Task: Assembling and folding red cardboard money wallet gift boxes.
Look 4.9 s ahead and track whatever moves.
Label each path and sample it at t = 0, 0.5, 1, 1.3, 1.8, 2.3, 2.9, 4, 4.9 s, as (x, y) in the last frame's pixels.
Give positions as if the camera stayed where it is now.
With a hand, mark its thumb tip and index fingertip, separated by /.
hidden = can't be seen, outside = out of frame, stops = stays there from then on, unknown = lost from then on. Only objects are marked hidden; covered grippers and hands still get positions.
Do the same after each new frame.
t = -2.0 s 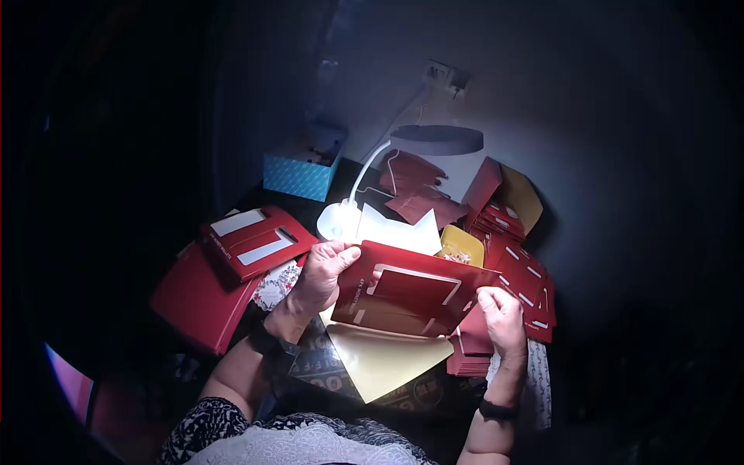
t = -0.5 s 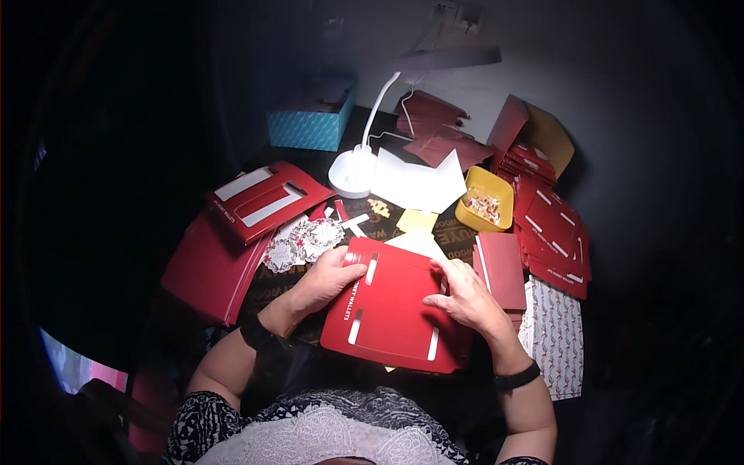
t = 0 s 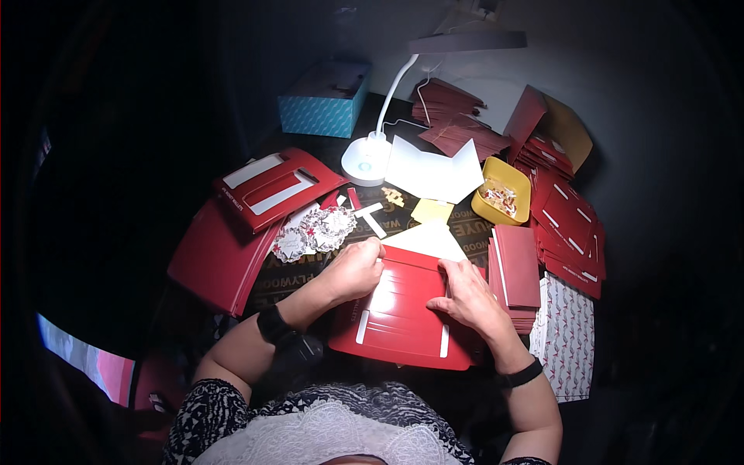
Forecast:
red cardboard money wallet box: (405, 306) (407, 305) (409, 304) (408, 303) (413, 296) (417, 295) (418, 296) (418, 299) (410, 296)
left hand: (380, 261)/(378, 257) (381, 262)/(386, 255) (391, 268)/(390, 265) (391, 269)/(391, 253) (397, 276)/(400, 269) (405, 282)/(402, 280) (400, 302)/(400, 294) (398, 292)/(394, 290) (395, 284)/(391, 269)
right hand: (433, 302)/(444, 262) (442, 282)/(447, 261) (432, 293)/(440, 267) (435, 291)/(448, 277) (437, 285)/(446, 272) (440, 287)/(441, 290) (432, 307)/(435, 305) (443, 299)/(442, 299) (432, 296)/(449, 285)

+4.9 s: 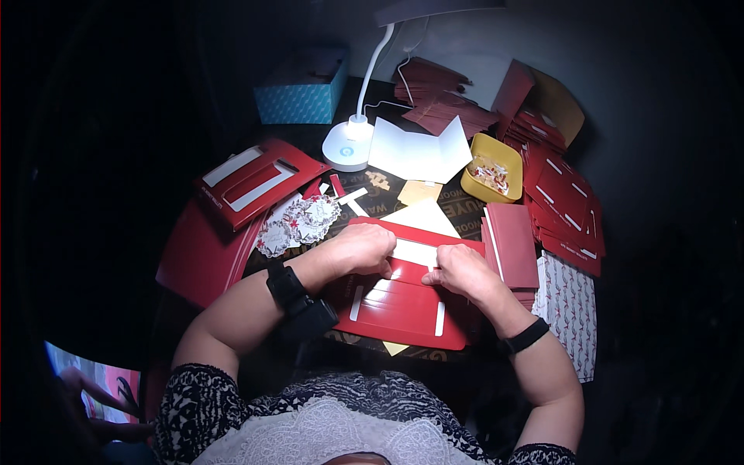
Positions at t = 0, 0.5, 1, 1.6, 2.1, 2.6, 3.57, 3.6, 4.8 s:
red cardboard money wallet box: (402, 284) (405, 280) (404, 280) (405, 281) (406, 285) (407, 288) (408, 288) (408, 288) (402, 244)
left hand: (385, 272)/(380, 256) (382, 268)/(386, 252) (388, 271)/(395, 259) (390, 277)/(392, 269) (391, 281)/(388, 280) (385, 289)/(386, 284) (376, 291)/(390, 282) (376, 291)/(391, 282) (394, 236)/(405, 228)
right hand: (425, 282)/(442, 270) (426, 283)/(442, 268) (428, 276)/(432, 263) (428, 279)/(429, 269) (430, 282)/(433, 282) (433, 288)/(435, 287) (449, 309)/(456, 302) (451, 309)/(459, 302) (512, 211)/(511, 211)

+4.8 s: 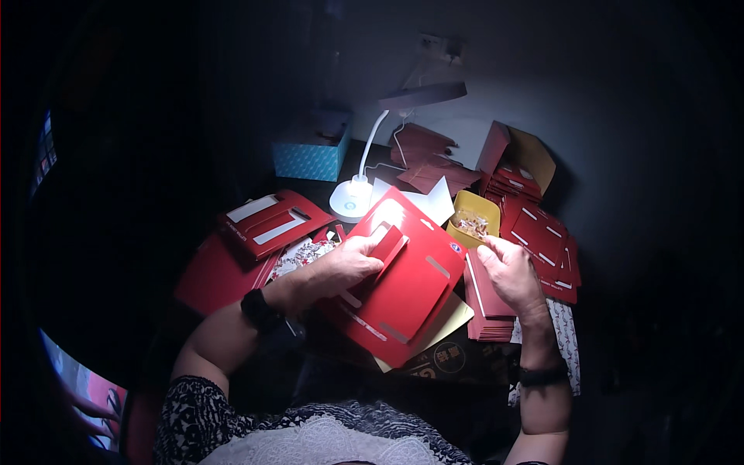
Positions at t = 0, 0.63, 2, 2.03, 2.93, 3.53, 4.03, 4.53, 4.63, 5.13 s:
red cardboard money wallet box: (393, 277) (407, 313) (398, 316) (398, 317) (392, 324) (391, 320) (400, 322) (388, 325) stops
left hand: (386, 269)/(395, 265) (403, 317)/(414, 304) (384, 276)/(385, 273) (384, 276)/(385, 276) (387, 291)/(385, 269) (385, 303)/(386, 299) (400, 311)/(397, 309) (381, 321)/(376, 318) (381, 323)/(377, 319) (384, 311)/(384, 308)
right hand: (481, 247)/(482, 249) (447, 289)/(454, 291) (429, 277)/(410, 269) (429, 277)/(410, 269) (421, 307)/(425, 293) (423, 307)/(424, 303) (427, 322)/(429, 323) (419, 328)/(422, 329) (420, 331)/(423, 331) (421, 317)/(426, 318)

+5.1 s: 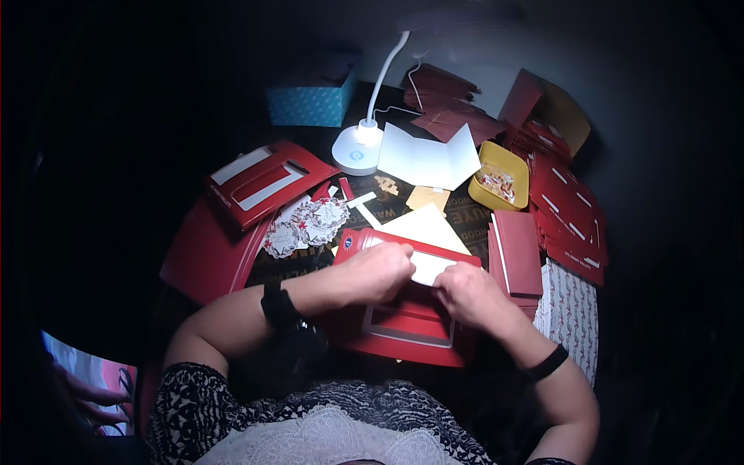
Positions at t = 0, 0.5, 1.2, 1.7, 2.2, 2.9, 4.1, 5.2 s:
right hand: (440, 291)/(445, 291) (444, 273)/(446, 271) (433, 300)/(435, 303) (431, 295)/(438, 294) (434, 295)/(452, 287) (435, 292)/(451, 282) (440, 289)/(443, 287) (443, 307)/(450, 307)

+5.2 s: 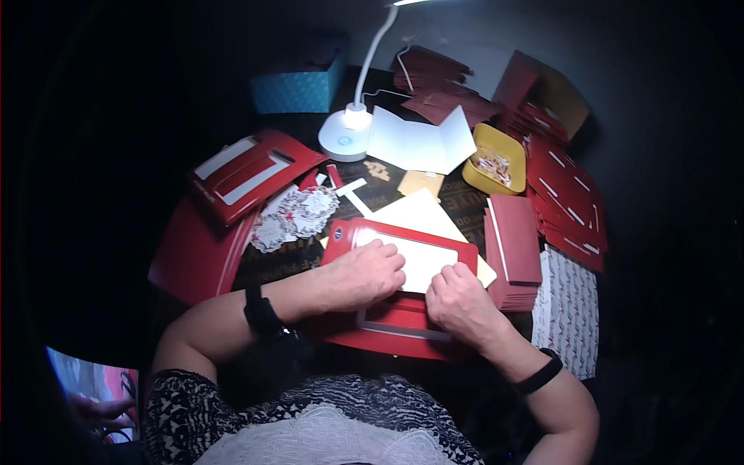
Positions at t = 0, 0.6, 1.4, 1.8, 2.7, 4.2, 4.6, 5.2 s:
red cardboard money wallet box: (398, 293) (394, 294) (389, 289) (386, 283) (434, 168) (411, 217) (407, 211) (404, 218)
left hand: (389, 288)/(385, 284) (373, 290)/(377, 287) (365, 280)/(391, 267) (348, 243)/(364, 216) (380, 177)/(375, 159) (398, 193)/(409, 177) (401, 199)/(410, 180) (399, 200)/(405, 179)
right hand: (436, 297)/(443, 297) (432, 316)/(436, 307) (441, 296)/(442, 283) (427, 269)/(431, 265) (492, 170)/(492, 179) (450, 205)/(448, 224) (445, 208)/(438, 218) (445, 212)/(439, 208)

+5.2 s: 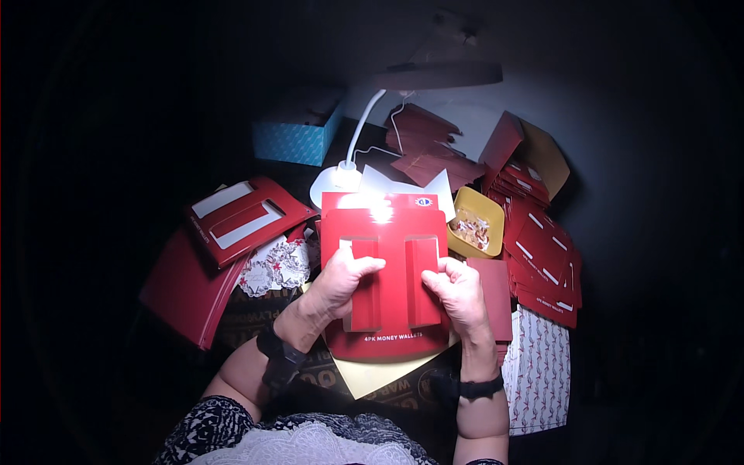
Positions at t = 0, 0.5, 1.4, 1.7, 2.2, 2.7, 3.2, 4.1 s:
red cardboard money wallet box: (387, 277) (383, 274) (390, 276) (389, 278) (387, 278) (391, 279) (395, 279) (411, 260)
left hand: (383, 260)/(391, 241) (379, 254)/(387, 231) (389, 263)/(392, 240) (389, 264)/(394, 243) (391, 265)/(401, 248) (393, 269)/(400, 251) (395, 270)/(407, 257) (390, 276)/(388, 249)
right hand: (425, 273)/(421, 269) (428, 264)/(426, 260) (431, 274)/(434, 272) (430, 272)/(437, 265) (429, 274)/(432, 272) (429, 273)/(429, 278) (421, 278)/(417, 273) (423, 268)/(430, 272)

